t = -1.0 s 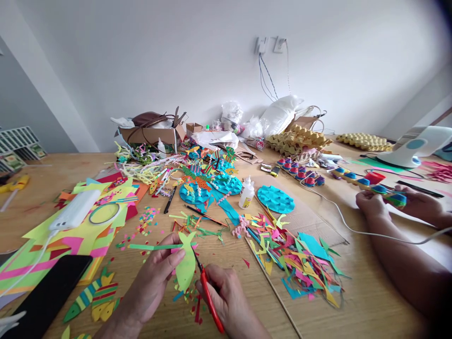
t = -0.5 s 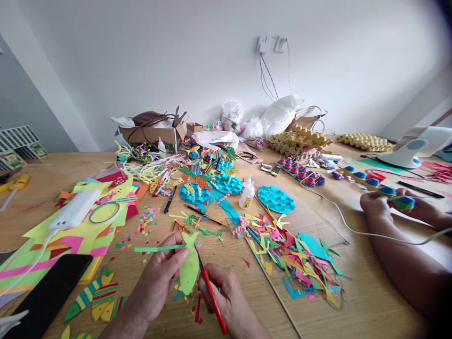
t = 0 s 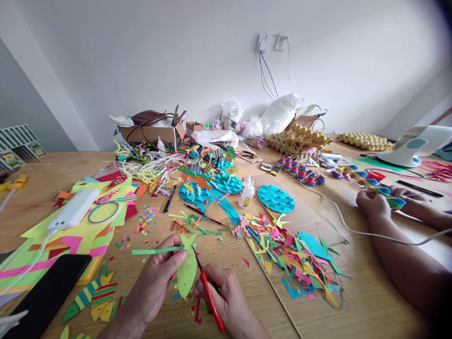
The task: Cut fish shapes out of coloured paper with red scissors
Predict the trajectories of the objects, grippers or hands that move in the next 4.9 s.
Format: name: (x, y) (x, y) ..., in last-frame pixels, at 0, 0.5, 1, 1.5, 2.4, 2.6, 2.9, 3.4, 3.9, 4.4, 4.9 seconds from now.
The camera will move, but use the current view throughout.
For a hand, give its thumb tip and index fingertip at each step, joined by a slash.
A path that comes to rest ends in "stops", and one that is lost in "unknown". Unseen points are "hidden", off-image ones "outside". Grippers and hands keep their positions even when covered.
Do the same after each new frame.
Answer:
red-handled scissors: (208, 292) (210, 295) (212, 295) (211, 295) (210, 294) (210, 293) (212, 294) (212, 293) (212, 294) (211, 290) (227, 256)
left hand: (189, 251)/(187, 256) (190, 252)/(186, 258) (188, 250)/(186, 258) (191, 251)/(187, 258) (190, 253)/(188, 259) (191, 253)/(187, 260) (192, 252)/(187, 260) (193, 253)/(188, 260) (193, 252)/(189, 260) (191, 251)/(188, 258) (194, 256)/(191, 264)
right hand: (197, 279)/(207, 298) (196, 281)/(203, 302) (199, 283)/(205, 303) (197, 281)/(205, 302) (198, 281)/(205, 301) (198, 281)/(204, 302) (199, 283)/(206, 302) (199, 280)/(208, 300) (199, 282)/(207, 302) (199, 279)/(204, 301) (207, 267)/(212, 254)

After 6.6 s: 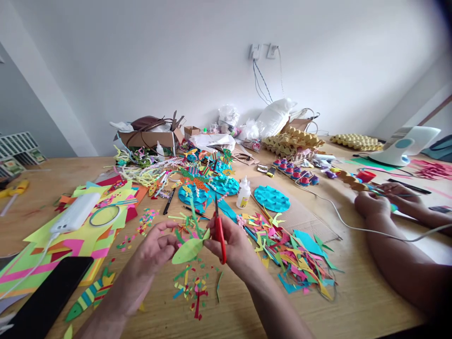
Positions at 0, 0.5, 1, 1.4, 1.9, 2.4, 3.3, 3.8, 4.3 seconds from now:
red-handled scissors: (220, 233) (209, 234) (214, 254) (215, 243) (199, 279) (198, 283) stops
light green paper fish with pink and green stripes: (189, 250) (172, 237) (163, 236) (177, 240) (163, 237) (167, 238) (173, 240) stops
left hand: (178, 243)/(180, 227) (187, 239)/(188, 235) (174, 242)/(176, 241) (192, 249)/(196, 243) (174, 243)/(171, 244) (180, 243)/(179, 246) (186, 243)/(184, 249) stops
right hand: (203, 243)/(209, 233) (188, 237)/(198, 229) (199, 252)/(200, 256) (193, 247)/(202, 238) (191, 270)/(198, 283) (187, 274)/(196, 295) (188, 269)/(193, 290) (189, 270)/(200, 289) (188, 272)/(197, 293)

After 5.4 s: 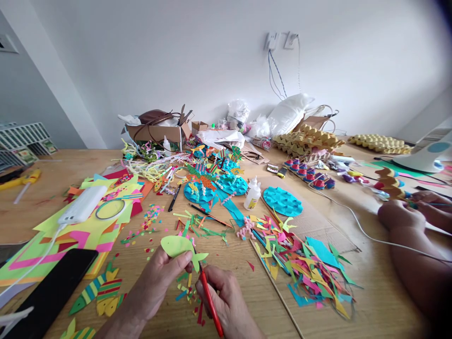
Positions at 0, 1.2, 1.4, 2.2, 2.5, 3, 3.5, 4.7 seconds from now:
red-handled scissors: (207, 293) (207, 295) (206, 295) (206, 300) (205, 298) (220, 269) (210, 262) (202, 297)
light green paper fish with pink and green stripes: (181, 248) (180, 254) (180, 254) (179, 259) (179, 256) (181, 259) (183, 258) (175, 254)
left hand: (191, 252)/(190, 259) (191, 256)/(188, 264) (191, 256)/(188, 262) (187, 261)/(188, 248) (188, 258)/(188, 261) (188, 263)/(184, 264) (192, 263)/(190, 255) (181, 249)/(176, 253)
right hand: (195, 279)/(203, 297) (194, 284)/(205, 303) (193, 283)/(205, 302) (195, 287)/(210, 306) (195, 286)/(206, 305) (198, 280)/(206, 268) (192, 271)/(199, 260) (190, 282)/(198, 303)

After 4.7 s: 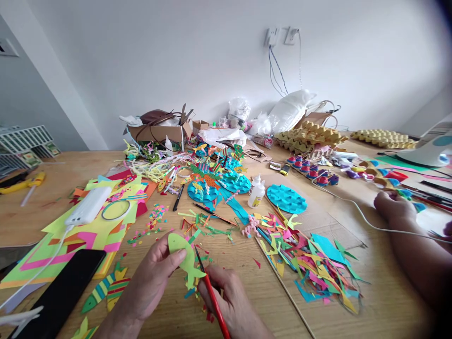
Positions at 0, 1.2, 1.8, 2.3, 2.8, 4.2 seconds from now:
red-handled scissors: (212, 295) (213, 295) (214, 294) (222, 290) (218, 292) (217, 291)
light green paper fish with pink and green stripes: (184, 253) (188, 256) (189, 256) (189, 257) stops
left hand: (190, 248)/(185, 252) (194, 250)/(191, 253) (195, 251)/(192, 255) (193, 253)/(189, 259) (193, 247)/(190, 258) (195, 248)/(194, 255)
right hand: (199, 280)/(208, 300) (200, 281)/(208, 302) (200, 279)/(214, 301) (211, 281)/(223, 301) (207, 282)/(219, 301) (203, 282)/(218, 303)

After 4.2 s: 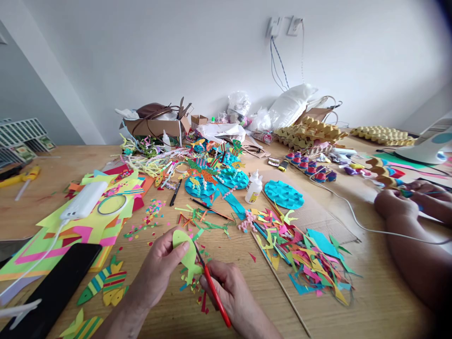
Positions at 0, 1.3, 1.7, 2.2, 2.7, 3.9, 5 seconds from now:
red-handled scissors: (211, 283) (212, 285) (214, 287) (214, 286) (215, 287) (223, 272) (219, 252)
light green paper fish with pink and green stripes: (186, 252) (189, 259) (190, 262) (190, 263) (191, 265) (186, 251) (182, 280)
left hand: (190, 242)/(189, 249) (195, 249)/(195, 255) (195, 254)/(199, 259) (196, 255)/(197, 261) (196, 256)/(195, 263) (188, 246)/(190, 248) (177, 278)/(192, 280)
right hand: (198, 275)/(212, 295) (198, 278)/(214, 295) (201, 278)/(214, 298) (201, 279)/(214, 297) (201, 279)/(215, 299) (210, 268)/(212, 275) (205, 252)/(210, 256)

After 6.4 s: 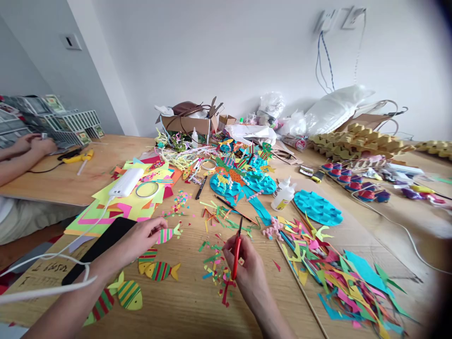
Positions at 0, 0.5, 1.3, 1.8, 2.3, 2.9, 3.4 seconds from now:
light green paper fish with pink and green stripes: (165, 234) (170, 243) (174, 244) stops
left hand: (163, 233)/(167, 234) (166, 238)/(173, 242) (170, 224)/(179, 227) (174, 218)/(182, 221) (174, 219)/(183, 223) (169, 222)/(182, 223) (165, 221)/(173, 223)

